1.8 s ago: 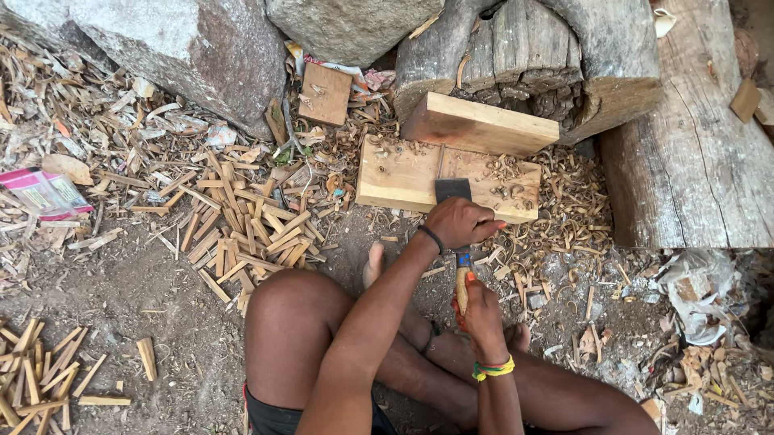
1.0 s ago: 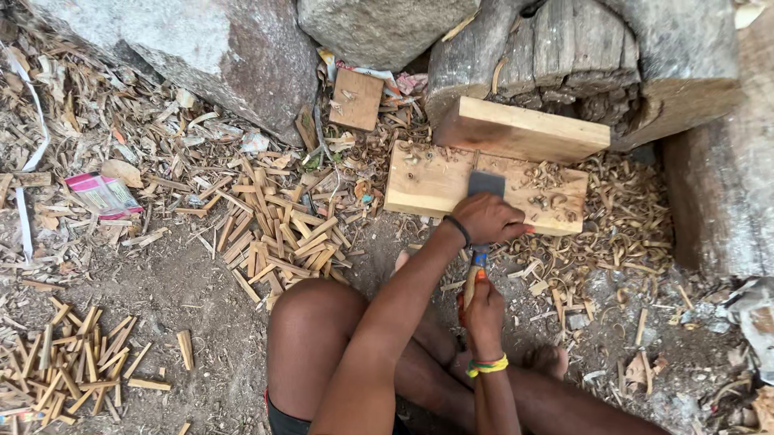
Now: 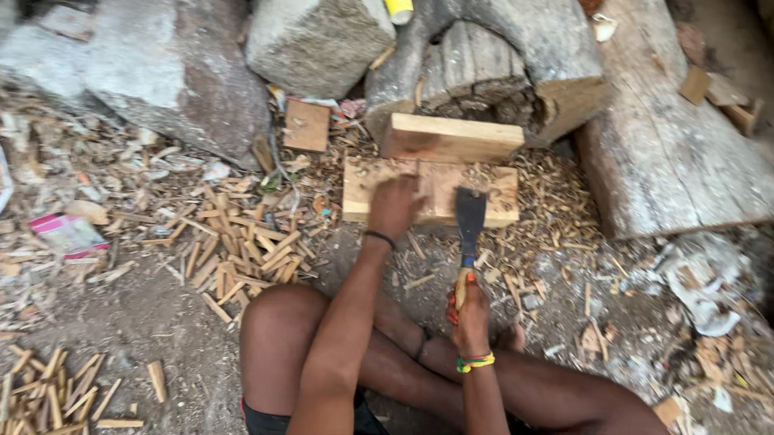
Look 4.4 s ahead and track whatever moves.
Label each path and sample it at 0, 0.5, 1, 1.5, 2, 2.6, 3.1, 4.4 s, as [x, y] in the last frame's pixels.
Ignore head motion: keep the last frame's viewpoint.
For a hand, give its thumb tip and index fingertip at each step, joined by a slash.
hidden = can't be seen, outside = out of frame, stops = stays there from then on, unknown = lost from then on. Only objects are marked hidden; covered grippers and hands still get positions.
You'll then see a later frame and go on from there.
wide chisel with wooden handle: [468, 248] [460, 252] [461, 248] [460, 251] [458, 245] [448, 264] [445, 257] [435, 232]
left hand: [427, 198]/[417, 179] [421, 197]/[416, 180] [414, 190]/[406, 181] [422, 196]/[414, 189] [431, 198]/[414, 168] [487, 253]/[485, 229] [484, 241]/[469, 238] [476, 210]/[462, 210]
right hand: [475, 277]/[458, 288] [468, 282]/[453, 294] [470, 278]/[456, 289] [443, 240]/[434, 253] [442, 237]/[432, 251] [464, 287]/[443, 295] [461, 281]/[440, 290] [447, 249]/[429, 264]

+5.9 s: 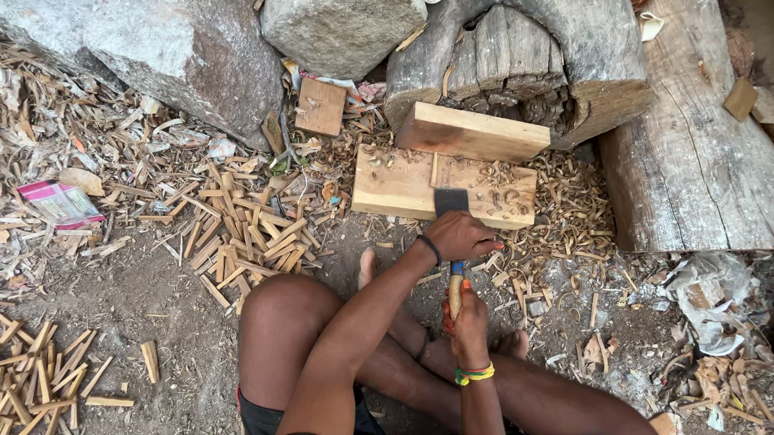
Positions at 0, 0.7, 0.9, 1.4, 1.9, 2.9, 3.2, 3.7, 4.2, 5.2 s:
wide chisel with wooden handle: [456, 259] [454, 257] [454, 256] [450, 244] [448, 214] [466, 259] [468, 258] [472, 259] [458, 258] [465, 255]
left hand: [500, 248]/[479, 245] [497, 239]/[479, 240] [496, 238]/[480, 238] [495, 225]/[482, 223] [493, 199]/[475, 199] [435, 206]/[432, 179] [433, 200]/[428, 182] [477, 219]/[472, 193] [500, 245]/[480, 243] [447, 193]/[437, 170]
right hand: [468, 283]/[448, 293] [469, 282]/[448, 296] [465, 283]/[445, 298] [457, 271]/[438, 287] [454, 237]/[433, 252] [462, 285]/[449, 296] [460, 285]/[452, 293] [475, 285]/[456, 292] stops

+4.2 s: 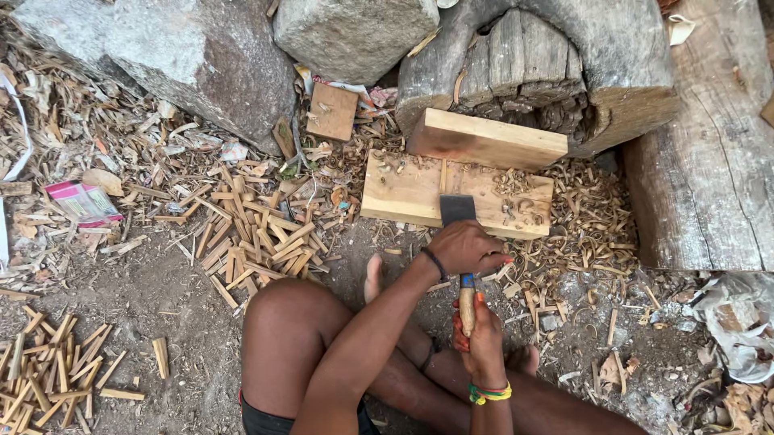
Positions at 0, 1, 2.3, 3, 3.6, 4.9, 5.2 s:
wide chisel with wooden handle: [466, 272] [474, 268] [474, 270] [459, 272] [456, 270] [450, 268] [450, 266]
left hand: [509, 261]/[489, 257] [456, 205]/[446, 181] [436, 202]/[430, 187] [505, 264]/[485, 258] [500, 252]/[482, 249] [494, 249]/[481, 247] [493, 249]/[475, 250]
right hand: [483, 295]/[457, 305] [484, 301]/[461, 307] [483, 301]/[459, 309] [474, 295]/[450, 305] [467, 293]/[447, 309] [460, 287]/[439, 307] [460, 286]/[441, 307]

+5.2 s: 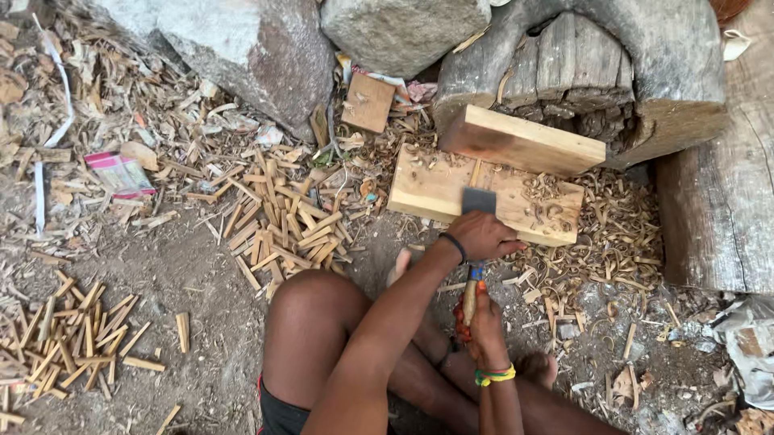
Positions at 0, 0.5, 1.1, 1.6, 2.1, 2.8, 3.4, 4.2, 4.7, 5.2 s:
wide chisel with wooden handle: [475, 261] [480, 257] [476, 241] [496, 258] [490, 266] [482, 265] [474, 248] [490, 277] [484, 269] [479, 258]
left hand: [522, 248]/[502, 247] [525, 235]/[506, 238] [528, 226]/[511, 226] [548, 258]/[522, 248] [534, 260]/[512, 255] [531, 250]/[511, 248] [521, 231]/[507, 228] [539, 281]/[523, 272] [532, 264]/[517, 257] [528, 247]/[512, 241]
right hand: [484, 282]/[463, 301] [488, 277]/[469, 296] [487, 261]/[463, 275] [509, 282]/[485, 295] [501, 290]/[478, 304] [488, 285]/[467, 303] [480, 265]/[458, 284] [502, 297]/[479, 312] [498, 291]/[475, 306] [485, 278]/[466, 297]

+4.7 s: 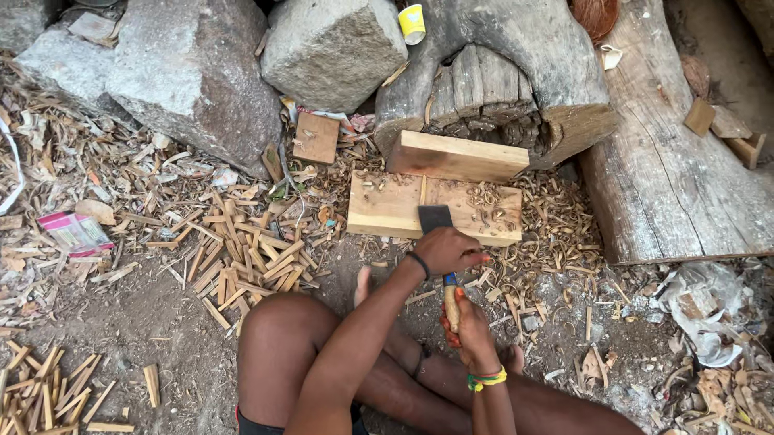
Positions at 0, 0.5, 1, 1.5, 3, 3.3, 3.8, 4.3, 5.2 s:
wide chisel with wooden handle: [447, 272] [443, 263] [442, 254] [442, 257] [439, 258] [437, 253] [437, 242] [534, 269] [484, 250]
small wooden peg: [423, 191] [423, 191] [423, 191] [423, 191] [423, 191] [423, 191] [423, 191] [423, 191] [370, 250]
left hand: [487, 259]/[475, 256] [483, 245]/[470, 244] [481, 241]/[471, 240] [483, 240]/[470, 239] [476, 243]/[464, 241] [472, 235]/[459, 235] [474, 223]/[460, 227] [432, 207]/[409, 179] [367, 252]/[371, 237]
right hand: [463, 290]/[445, 308] [450, 280]/[436, 301] [449, 276]/[435, 297] [449, 274]/[434, 296] [448, 275]/[433, 294] [441, 269]/[426, 290] [445, 259]/[429, 276] [522, 288]/[500, 289] [480, 275]/[464, 283]

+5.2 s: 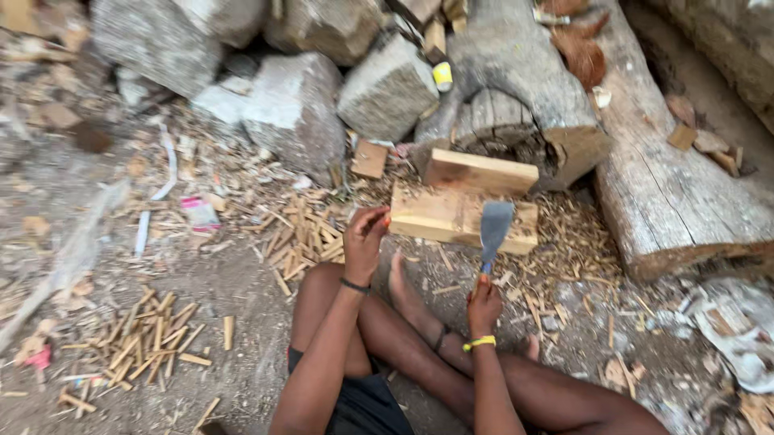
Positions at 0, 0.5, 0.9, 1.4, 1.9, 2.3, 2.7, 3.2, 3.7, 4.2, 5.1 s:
wide chisel with wooden handle: [489, 256] [506, 272] [519, 282] [515, 293] [516, 315] [540, 345] [519, 277] [445, 266] [419, 226] [445, 233] [452, 241]
small wooden peg: [386, 220] [391, 271] [382, 300] [349, 370] [367, 397] [316, 333] [232, 327] [146, 340] [151, 319] stops
left hand: [384, 219]/[387, 211] [386, 278]/[392, 263] [374, 307]/[380, 292] [337, 391]/[343, 371] outside/[336, 425] [274, 407]/[278, 382] [207, 376]/[206, 364] [127, 365]/[122, 365] [159, 335]/[133, 339] [253, 260]/[242, 253] [265, 241]/[262, 233]
right hand: [486, 276]/[475, 288] [503, 290]/[484, 301] [513, 299]/[492, 308] [512, 308]/[491, 313] [511, 324]/[488, 330] [479, 327]/[460, 337] [455, 298]/[441, 309] [430, 261]/[423, 275] [419, 246]/[418, 258] [444, 248]/[435, 262] [453, 258]/[440, 268]

